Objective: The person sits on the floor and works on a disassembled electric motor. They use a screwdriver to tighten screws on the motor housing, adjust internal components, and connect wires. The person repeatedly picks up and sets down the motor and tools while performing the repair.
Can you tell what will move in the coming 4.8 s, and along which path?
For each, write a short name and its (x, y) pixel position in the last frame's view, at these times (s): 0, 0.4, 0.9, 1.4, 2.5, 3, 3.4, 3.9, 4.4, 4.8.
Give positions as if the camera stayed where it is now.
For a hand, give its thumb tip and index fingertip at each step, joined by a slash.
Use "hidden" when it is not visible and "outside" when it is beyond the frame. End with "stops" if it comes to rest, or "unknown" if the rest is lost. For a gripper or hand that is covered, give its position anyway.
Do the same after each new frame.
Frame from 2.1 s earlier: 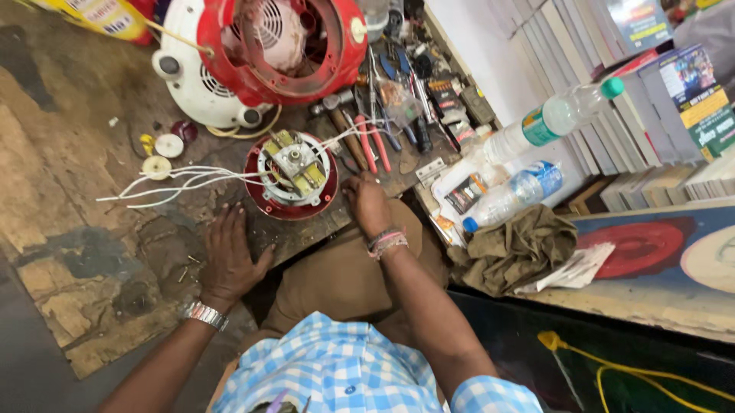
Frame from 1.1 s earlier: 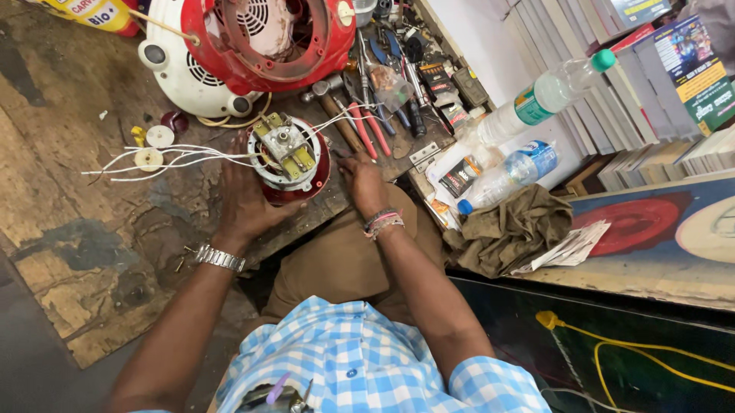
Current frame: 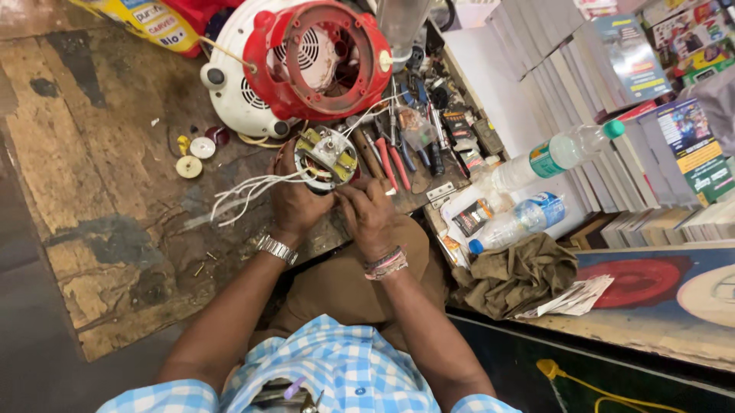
electric motor with white wires: (325, 158) (326, 158) (324, 161) (322, 161) (308, 168) (313, 167) (315, 165) (318, 161) stops
black-handled screwdriver: (433, 149) (433, 149) (433, 149) (433, 149) (433, 149) (443, 146) (484, 144) (448, 150) (374, 147) (360, 165)
left hand: (337, 184)/(293, 139) (335, 184)/(294, 139) (331, 185)/(292, 141) (341, 189)/(292, 141) (322, 202)/(289, 144) (329, 200)/(294, 149) (331, 197)/(290, 144) (326, 195)/(286, 136) (331, 191)/(292, 133) (333, 191)/(291, 132)
right hand: (339, 194)/(340, 186) (334, 195)/(332, 184) (333, 202)/(330, 185) (383, 192)/(392, 181) (410, 172)/(412, 165) (430, 174)/(444, 160) (469, 151)/(490, 136) (428, 158)/(459, 124) (357, 156)/(387, 101) (350, 178)/(350, 131)

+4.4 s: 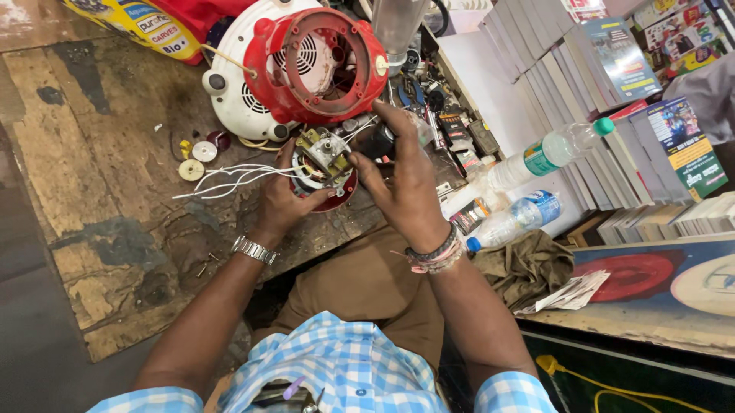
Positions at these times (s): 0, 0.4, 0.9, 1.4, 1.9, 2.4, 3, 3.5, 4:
electric motor with white wires: (322, 159) (318, 159) (308, 168) (304, 176) (305, 173) (308, 168) (306, 173) (308, 165) (304, 173)
round red motor mounting plate: (325, 178) (322, 177) (317, 183) (309, 192) (314, 189) (316, 188) (316, 187) (312, 189) hidden
black-handled screwdriver: (370, 146) (357, 163) (352, 147) (353, 144) (341, 142) (344, 141) (346, 145) stops
right hand: (354, 157)/(382, 102) (348, 178)/(347, 131) (322, 165)/(326, 106) (320, 165)/(314, 109) (324, 174)/(312, 123) (325, 176)/(316, 122) (323, 173)/(302, 116) (325, 183)/(312, 135) (321, 180)/(326, 128)

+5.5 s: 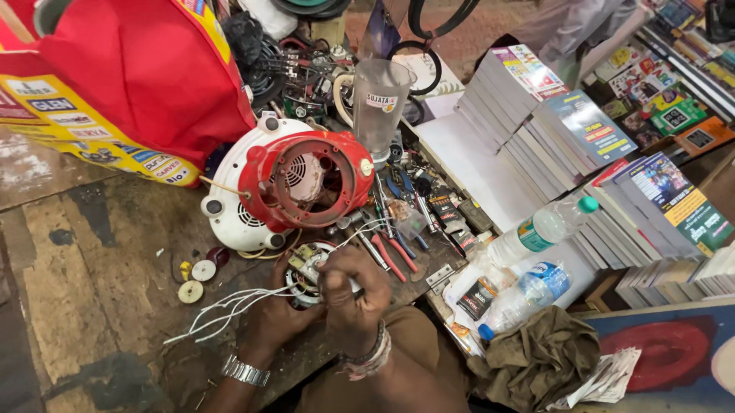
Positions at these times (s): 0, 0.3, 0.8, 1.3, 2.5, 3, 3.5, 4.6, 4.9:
black-handled screwdriver: (348, 287) (335, 282) (335, 281) (334, 278) (342, 286) (338, 254) (385, 251) (342, 220) (334, 214)
left hand: (327, 303)/(289, 250) (327, 309)/(301, 249) (330, 301)/(288, 248) (322, 312)/(286, 253) (327, 311)/(289, 257) (328, 296)/(290, 242) (316, 300)/(289, 241) (310, 307)/(293, 240) (316, 315)/(296, 248)
right hand: (333, 272)/(323, 267) (333, 299)/(317, 314) (351, 264)/(333, 262) (330, 301)/(319, 313) (339, 286)/(324, 296) (323, 242)/(320, 235) (366, 248)/(391, 202) (347, 191)/(339, 210) (340, 178)/(325, 200)

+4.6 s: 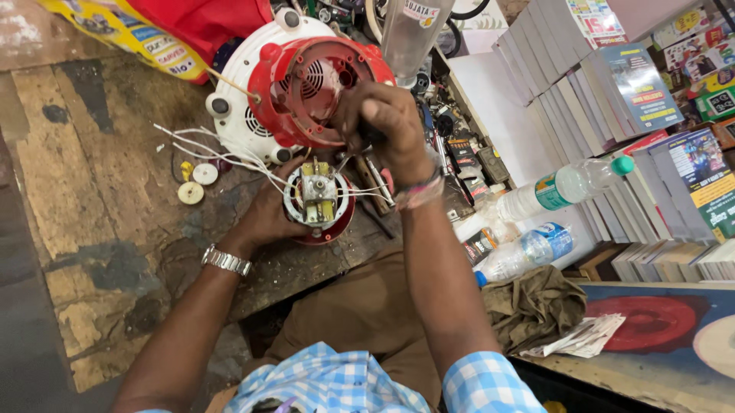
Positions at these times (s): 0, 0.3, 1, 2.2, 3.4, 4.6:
black-handled screwdriver: (363, 138) (341, 108) (351, 100) (385, 80) (449, 167) (449, 179)
left hand: (312, 229)/(302, 158) (318, 238)/(305, 167) (318, 240)/(309, 168) (312, 242)/(302, 173) (313, 233)/(299, 167) (316, 236)/(302, 167)
right hand: (375, 103)/(360, 126) (369, 86)/(347, 112) (377, 82)/(359, 93) (428, 84)/(404, 100) (416, 180)/(416, 172) (479, 184)/(485, 181)

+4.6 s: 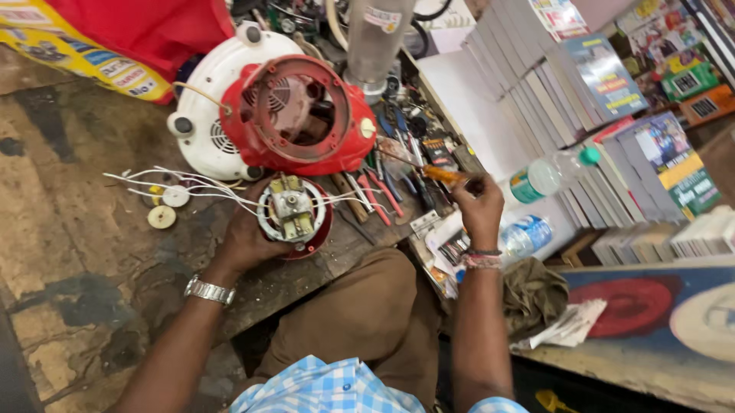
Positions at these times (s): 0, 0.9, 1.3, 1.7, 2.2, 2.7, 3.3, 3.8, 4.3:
amber-handled screwdriver: (432, 171) (387, 160) (358, 151) (353, 152) (346, 153) (329, 124) (323, 124) (320, 125) (327, 144)
right hand: (456, 181)/(462, 178) (397, 157)/(433, 104) (361, 156)/(369, 112) (356, 153)/(362, 114) (348, 154)/(351, 111) (312, 131)/(308, 86) (322, 67)/(314, 89) (318, 59)/(312, 81) (332, 99)/(325, 114)

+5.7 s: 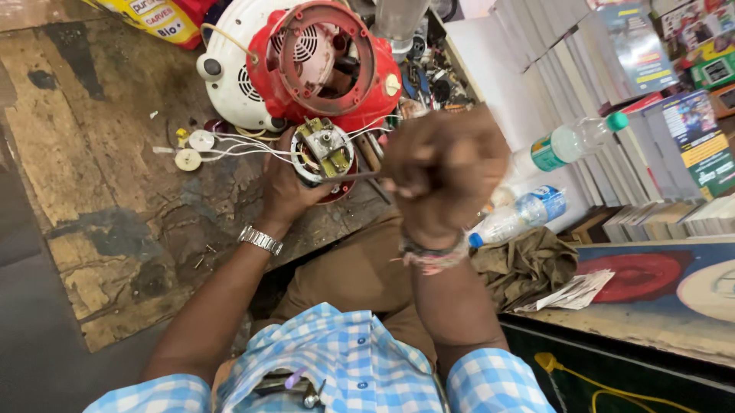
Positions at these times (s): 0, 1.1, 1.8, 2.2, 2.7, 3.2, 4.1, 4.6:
electric motor with white wires: (322, 150) (325, 150) (313, 162) (321, 165) (317, 157) (322, 153) (275, 129) (311, 145)
amber-handled screwdriver: (393, 173) (382, 151) (356, 122) (358, 121) (358, 112) (531, 141) (410, 135) (411, 146)
left hand: (337, 180)/(298, 128) (328, 186)/(294, 121) (328, 194)/(296, 118) (329, 200)/(295, 126) (328, 190)/(295, 116) (334, 188)/(277, 117) (258, 129)/(226, 102) (301, 152)/(260, 95)
right hand: (468, 150)/(439, 153) (419, 119)/(407, 110) (343, 137)/(335, 151) (346, 148)/(336, 158) (325, 101)/(336, 94) (522, 181)/(544, 159) (380, 172)/(402, 148) (328, 190)/(349, 148)

